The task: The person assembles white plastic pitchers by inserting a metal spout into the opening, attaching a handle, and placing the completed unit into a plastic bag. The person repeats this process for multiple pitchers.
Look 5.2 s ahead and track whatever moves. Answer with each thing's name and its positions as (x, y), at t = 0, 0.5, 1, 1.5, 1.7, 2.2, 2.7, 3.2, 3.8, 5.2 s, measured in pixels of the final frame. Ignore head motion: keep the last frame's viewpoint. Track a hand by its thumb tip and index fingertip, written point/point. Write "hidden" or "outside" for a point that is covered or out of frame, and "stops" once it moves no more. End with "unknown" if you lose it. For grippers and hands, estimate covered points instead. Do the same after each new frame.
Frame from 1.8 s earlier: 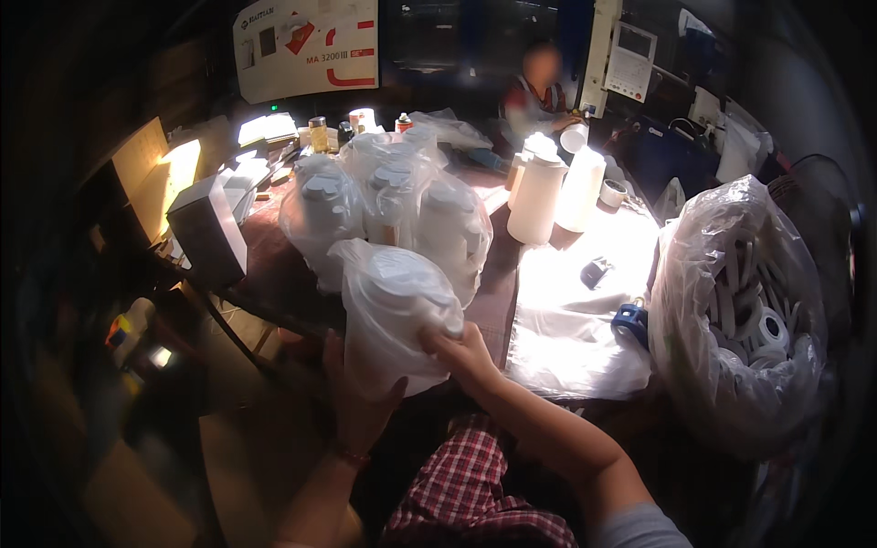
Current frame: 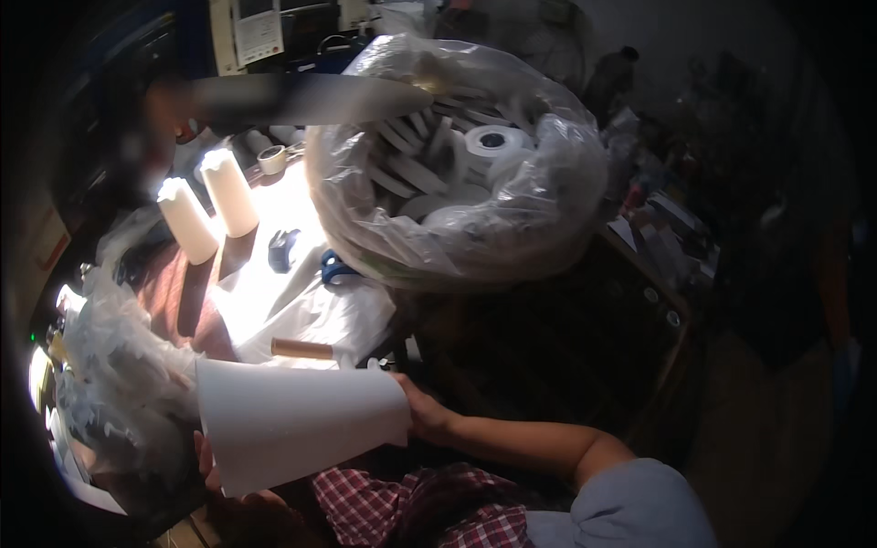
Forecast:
white pitcher with wooden handle: (299, 422) (375, 464) (383, 478) (385, 491) (363, 522) (314, 535) (286, 532) (322, 526) (413, 494) (391, 466)
shiny silver flask liner: hidden (636, 323) (631, 315) (650, 309) (517, 334) (269, 433) (290, 424) (326, 447) hidden (416, 446)
left hand: (265, 463)/(213, 433) (307, 445)/(283, 437) (274, 445)/(288, 467) (294, 461)/(298, 434) (269, 454)/(305, 437) (239, 450)/(281, 420) (251, 439)/(296, 422) (288, 456)/(332, 432) (386, 525)/(387, 515) (313, 501)/(341, 475)
right hand: (399, 357)/(374, 370) (628, 317)/(633, 313) (632, 311)/(637, 309) (674, 326)/(680, 311) (567, 351)/(578, 334) (320, 458)/(306, 455) (267, 384)/(271, 367) (340, 452)/(313, 427) (487, 455)/(451, 420) (439, 377)/(420, 341)

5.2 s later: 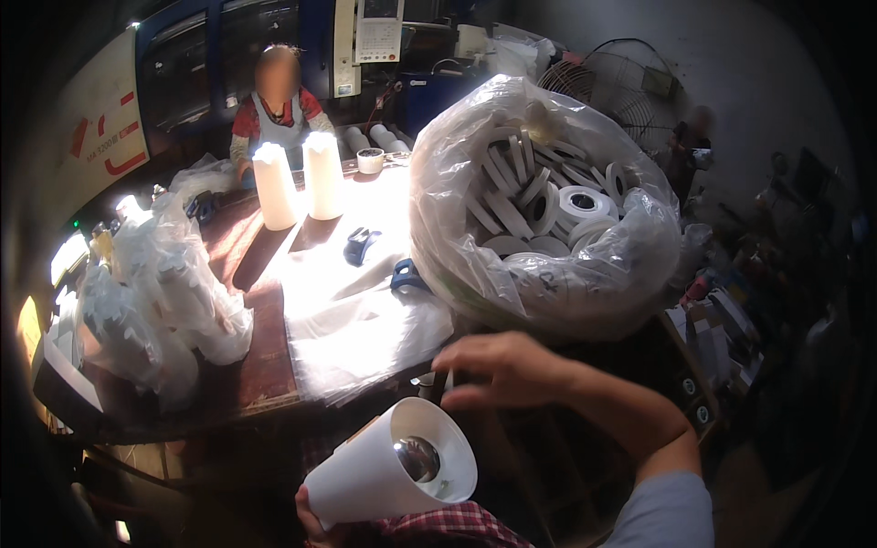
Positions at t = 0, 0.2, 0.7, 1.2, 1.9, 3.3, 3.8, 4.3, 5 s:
white pitcher with wooden handle: (386, 469) (381, 468) (367, 456) (368, 463) (353, 479) (345, 478) (358, 475) (341, 477) (363, 476)
shiny silver flask liner: (414, 459) (406, 461) (383, 444) hidden hidden hidden hidden hidden hidden
white plastic base ring: (585, 203) (585, 203) (579, 200) (420, 420) (405, 435) (433, 441) (445, 428) (434, 427) (465, 449)
left hand: (295, 484)/(331, 468) (299, 479)/(325, 467) (285, 477)/(312, 461) (287, 493)/(318, 475) (282, 512)/(303, 489) (254, 507)/(274, 474) (287, 547)/(239, 477) (277, 530)/(278, 478) (252, 500)/(266, 456)
right hand: (458, 393)/(448, 356) (567, 219)/(569, 207) (585, 195)/(585, 183) (409, 383)/(390, 375) (397, 454)/(387, 400) (461, 483)/(417, 397) (436, 399)/(403, 403) (458, 441)/(420, 397) (481, 481)/(430, 425)

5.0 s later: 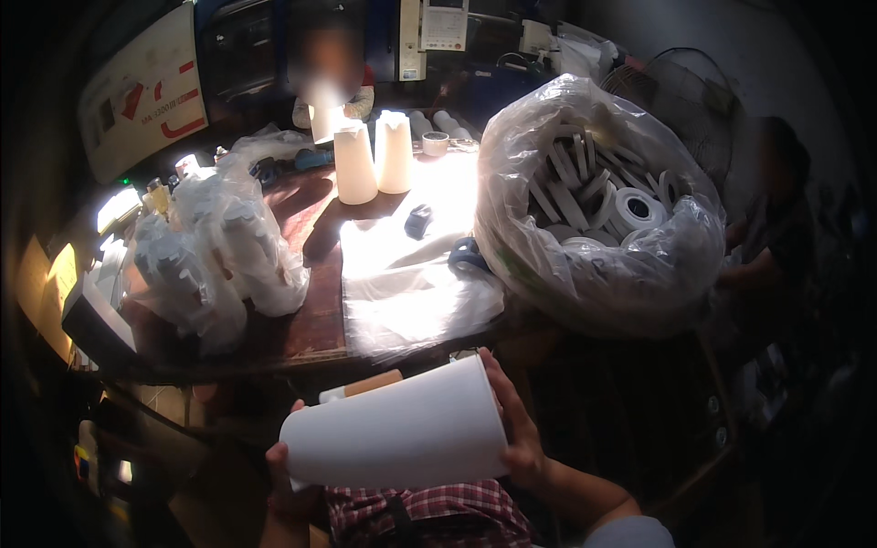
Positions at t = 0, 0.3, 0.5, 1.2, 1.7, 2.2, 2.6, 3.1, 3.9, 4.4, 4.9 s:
white pitcher with wooden handle: (395, 429) (393, 422) (385, 421) (398, 428) (375, 452) (402, 482) (424, 449) (439, 434) (384, 451) stops
white plastic base ring: (496, 411) (461, 423) (441, 429) (510, 390) (467, 436) (459, 479) hidden hidden hidden hidden hidden
clear plastic bag: hidden hidden hidden hidden hidden hidden hidden (399, 305) (402, 306) (366, 319) (366, 328)
left hand: (277, 447)/(296, 408) (250, 449)/(234, 390) (250, 426)/(291, 412) (312, 491)/(317, 445) (271, 460)/(309, 439) (322, 450)/(353, 454) (387, 524)/(339, 465) outside/(472, 535) (368, 376)/(374, 389) (359, 364)/(362, 368) (358, 364)/(343, 351)
right hand: (511, 438)/(467, 382) (488, 380)/(447, 358) (471, 494)/(451, 420) (526, 419)/(482, 346) (470, 485)/(453, 411) (474, 480)/(454, 461) (463, 402)/(456, 412) (451, 371)/(446, 384) (417, 298)/(423, 305) (384, 326)/(375, 341) (385, 337)/(377, 346)

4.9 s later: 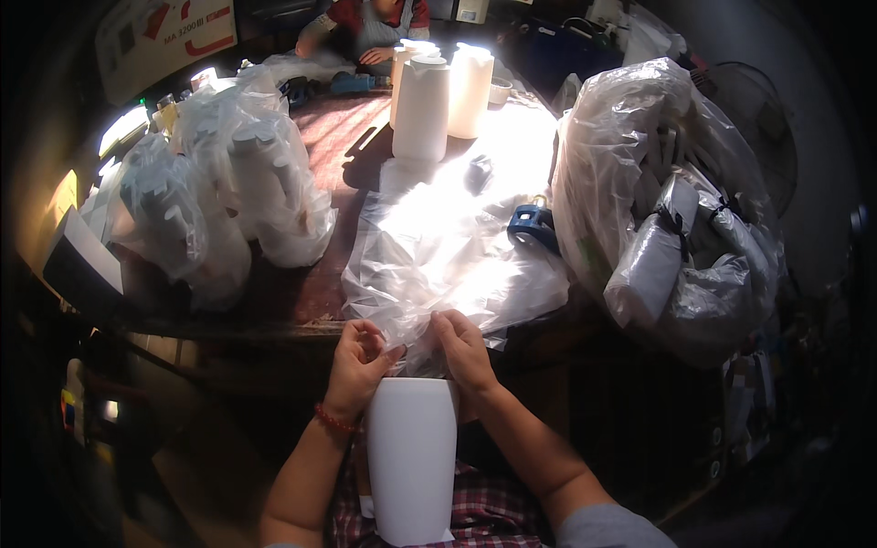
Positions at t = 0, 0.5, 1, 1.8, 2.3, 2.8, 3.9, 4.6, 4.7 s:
white pitcher with wooden handle: (412, 460) (412, 460) (437, 458) (459, 493) (241, 263) (194, 220) (212, 251) stops
clear plastic bag: (418, 308) (399, 394) (428, 457) (445, 489) (236, 247) (189, 206) (198, 228) stops
white pitcher with wooden handle: (421, 111) (421, 111) (421, 111) (421, 111) (421, 111) (421, 111) (416, 113) (513, 365) (448, 352)
left hand: (398, 349)/(380, 329) (351, 439)/(353, 434) outside (450, 470)/(437, 463) (165, 178)/(152, 170) (220, 278)/(162, 242) (402, 396)/(393, 370) (314, 345)/(279, 313) (314, 340)/(278, 306)
right hand: (436, 319)/(424, 327) (452, 448)/(462, 443) (473, 528)/(473, 496) (491, 492)/(521, 432) (289, 341)/(325, 252) (228, 276)/(206, 210) (418, 89)/(420, 76) (601, 416)/(589, 410) (619, 420)/(608, 414)

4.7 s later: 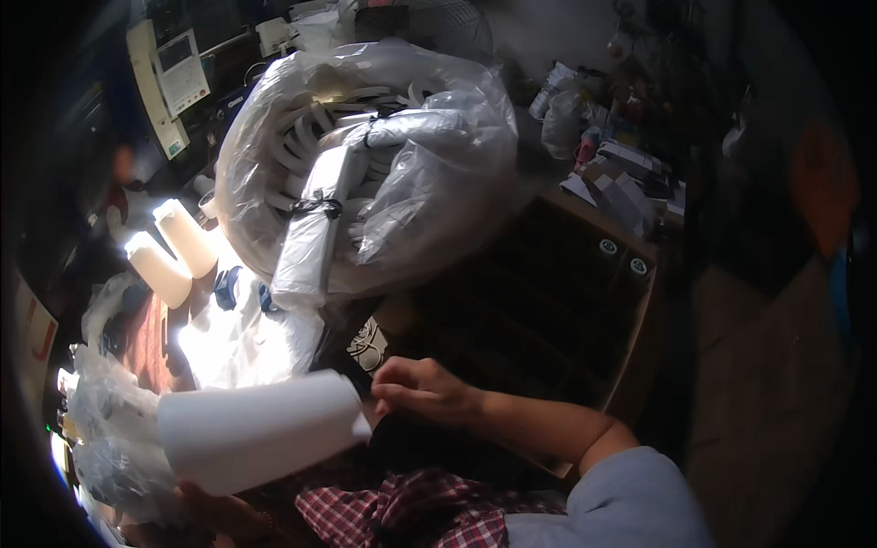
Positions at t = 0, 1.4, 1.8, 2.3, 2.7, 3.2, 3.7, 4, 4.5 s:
white pitcher with wooden handle: (260, 433) (334, 533) outside outside outside (333, 530) (380, 484) (402, 479) (387, 474)
shiny silver flask liner: (608, 247) (604, 183) (185, 398) outside outside (192, 543) hidden hidden hidden
left hand: (200, 485)/(178, 483) (255, 523)/(246, 500) (246, 533)/(245, 498) (212, 538)/(222, 496) (215, 525)/(222, 495) (241, 498)/(273, 468) (356, 544)/(358, 527) (367, 545)/(367, 532) (332, 528)/(337, 511)
right hand: (387, 378)/(384, 378) (636, 185)/(634, 176) (339, 303)/(327, 281) (256, 517)/(244, 529) (216, 495)/(180, 465) (265, 479)/(246, 459) (392, 454)/(358, 432) (436, 443)/(407, 420) (430, 446)/(403, 420)

